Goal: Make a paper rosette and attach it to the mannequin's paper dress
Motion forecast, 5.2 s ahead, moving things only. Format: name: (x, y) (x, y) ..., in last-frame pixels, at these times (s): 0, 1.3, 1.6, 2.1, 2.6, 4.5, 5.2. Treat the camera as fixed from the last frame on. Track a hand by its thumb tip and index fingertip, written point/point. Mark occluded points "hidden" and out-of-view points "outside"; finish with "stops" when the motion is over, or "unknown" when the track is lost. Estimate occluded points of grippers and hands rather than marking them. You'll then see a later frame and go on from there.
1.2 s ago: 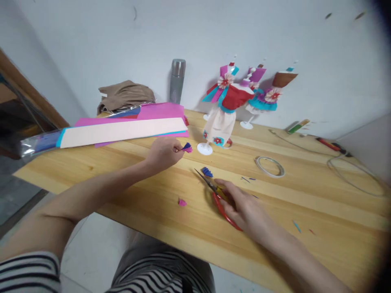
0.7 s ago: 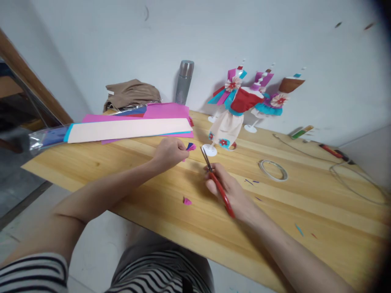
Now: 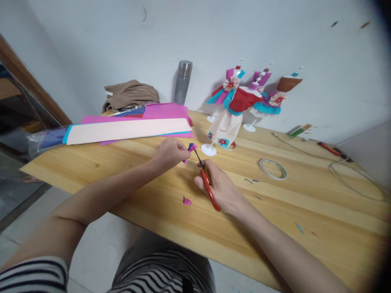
red and yellow handled scissors: (205, 175) (205, 174) (205, 175) (214, 180) (229, 192) (220, 191) (219, 190)
pink and blue pleated paper fan: (191, 147) (192, 152) (191, 152) (186, 145) (194, 157) (194, 177) (193, 176)
left hand: (187, 155)/(185, 162) (184, 156)/(179, 161) (182, 156)/(179, 160) (183, 149)/(178, 155) (196, 167)/(194, 167) (193, 190)/(189, 188) (193, 188)/(187, 189)
right hand: (192, 176)/(197, 172) (194, 174)/(202, 176) (194, 173)/(203, 179) (203, 186)/(209, 184) (215, 202)/(221, 196) (216, 207)/(210, 197) (214, 210)/(211, 197)

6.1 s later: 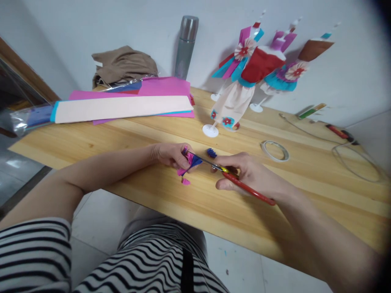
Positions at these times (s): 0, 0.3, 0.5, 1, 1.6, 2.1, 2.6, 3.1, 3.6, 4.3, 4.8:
red and yellow handled scissors: (228, 173) (231, 170) (228, 175) (236, 186) (242, 184) (259, 195) (283, 180) (253, 158) (261, 164) (224, 168) (223, 166)
pink and blue pleated paper fan: (192, 160) (191, 160) (191, 156) (221, 149) (244, 160) (235, 142) (193, 132) (212, 139) (223, 134) (218, 138) (216, 137)
left hand: (191, 170)/(185, 172) (190, 170)/(184, 172) (190, 167)/(185, 167) (223, 164)/(217, 161) (248, 171)/(241, 170) (240, 154)/(230, 154) (198, 138)/(194, 144) (215, 141)/(209, 146) (232, 144)/(224, 145) (225, 144)/(218, 146) (226, 144)/(221, 147)
right hand: (212, 187)/(226, 181) (217, 180)/(229, 178) (216, 181)/(218, 173) (234, 189)/(227, 174) (246, 188)/(240, 174) (256, 198)/(254, 184) (271, 175)/(273, 180) (247, 158)/(247, 156) (262, 172)/(262, 162) (230, 165)/(225, 166) (221, 145)/(226, 141)

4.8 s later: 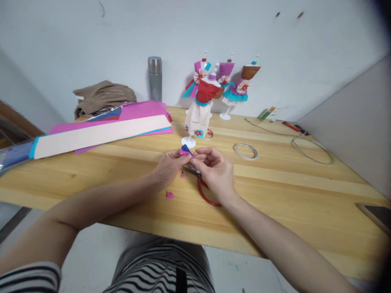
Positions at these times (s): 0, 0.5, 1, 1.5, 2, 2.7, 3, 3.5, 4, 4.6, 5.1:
pink and blue pleated paper fan: (186, 151) (190, 154) (191, 158) (191, 160) (201, 148) (234, 117) (233, 119) (234, 121) (237, 133) (231, 146) (232, 148)
thin white tape roll: (246, 151) (246, 151) (246, 151) (246, 151) (240, 146) (252, 123) (254, 128) (245, 130) (239, 120) (236, 120) (238, 125)
left hand: (195, 156)/(192, 159) (194, 167)/(201, 147) (186, 159)/(186, 159) (185, 157)/(181, 161) (195, 149)/(192, 156) (235, 126)/(234, 131) (230, 126)/(228, 132) (233, 128)/(230, 133) (231, 135)/(221, 142) (224, 145)/(224, 152) (224, 144)/(223, 152)
right hand: (189, 158)/(196, 153) (198, 159)/(196, 161) (194, 159)/(192, 162) (196, 159)/(196, 160) (238, 151)/(240, 155) (262, 128)/(262, 135) (268, 131)/(263, 139) (253, 132)/(250, 137) (242, 136)/(241, 140) (233, 131)/(241, 138) (245, 129)/(252, 139)

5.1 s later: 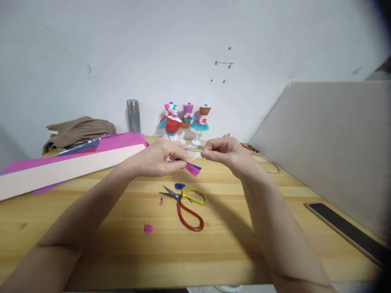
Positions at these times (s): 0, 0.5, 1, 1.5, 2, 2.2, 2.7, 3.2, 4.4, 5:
pink and blue pleated paper fan: (193, 168) (192, 167) (192, 162) (192, 168) (192, 168) (194, 168) (196, 163) (201, 166) (202, 158) (201, 155)
thin white tape roll: (192, 151) (192, 151) (192, 150) (189, 146) (187, 145) (188, 144) (195, 140) (193, 139) (189, 134) (189, 139)
left hand: (186, 166)/(187, 173) (187, 166)/(185, 171) (186, 162)/(184, 168) (186, 165)/(186, 172) (187, 166)/(187, 172) (187, 166)/(188, 172) (188, 161)/(192, 165) (190, 161)/(196, 172) (192, 157)/(193, 169) (194, 157)/(193, 168)
right hand: (198, 153)/(208, 160) (194, 154)/(204, 161) (197, 153)/(206, 161) (195, 159)/(202, 161) (189, 159)/(204, 162) (196, 159)/(203, 161) (209, 151)/(211, 145) (206, 156)/(209, 159) (202, 148)/(204, 154) (202, 151)/(208, 155)

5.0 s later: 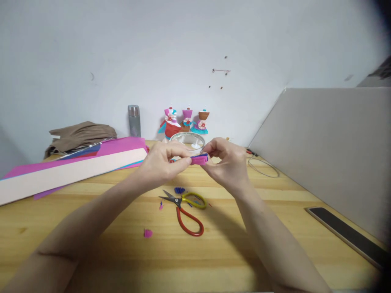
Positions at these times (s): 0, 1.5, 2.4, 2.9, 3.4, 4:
pink and blue pleated paper fan: (199, 160) (186, 148) (184, 147) (186, 155) (183, 183) (188, 149)
thin white tape roll: (187, 144) (193, 157) (183, 162) hidden hidden (200, 164)
left hand: (192, 161)/(192, 172) (186, 155)/(184, 159) (174, 146)/(175, 155) (178, 155)/(178, 158) (179, 174)/(179, 185) (189, 155)/(185, 159)
right hand: (200, 155)/(206, 159) (193, 156)/(193, 160) (184, 161)/(185, 170) (189, 163)/(189, 170) (188, 170)/(189, 176) (191, 156)/(192, 165)

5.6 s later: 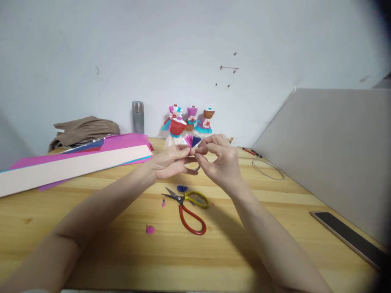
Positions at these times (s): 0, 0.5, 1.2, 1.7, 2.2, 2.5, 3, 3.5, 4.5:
pink and blue pleated paper fan: (192, 142) (198, 149) (199, 176) (189, 159) (176, 139) (195, 142) (201, 146) (201, 146) (196, 154)
thin white tape roll: (192, 165) (195, 165) (188, 144) (174, 143) (168, 133) (173, 128) (176, 133) (178, 138) (201, 174)
left hand: (195, 149)/(189, 155) (199, 156)/(194, 162) (194, 168)/(192, 172) (188, 162)/(187, 169) (180, 138)/(176, 142) (191, 146)/(185, 154) (196, 150)/(194, 157) (197, 154)/(191, 161) (194, 162)/(184, 170)
right hand: (198, 150)/(197, 157) (205, 154)/(207, 160) (202, 165)/(200, 170) (197, 159)/(195, 164) (191, 156)/(190, 163) (190, 152)/(193, 159) (193, 150)/(203, 158) (194, 152)/(202, 157) (200, 155)/(188, 149)

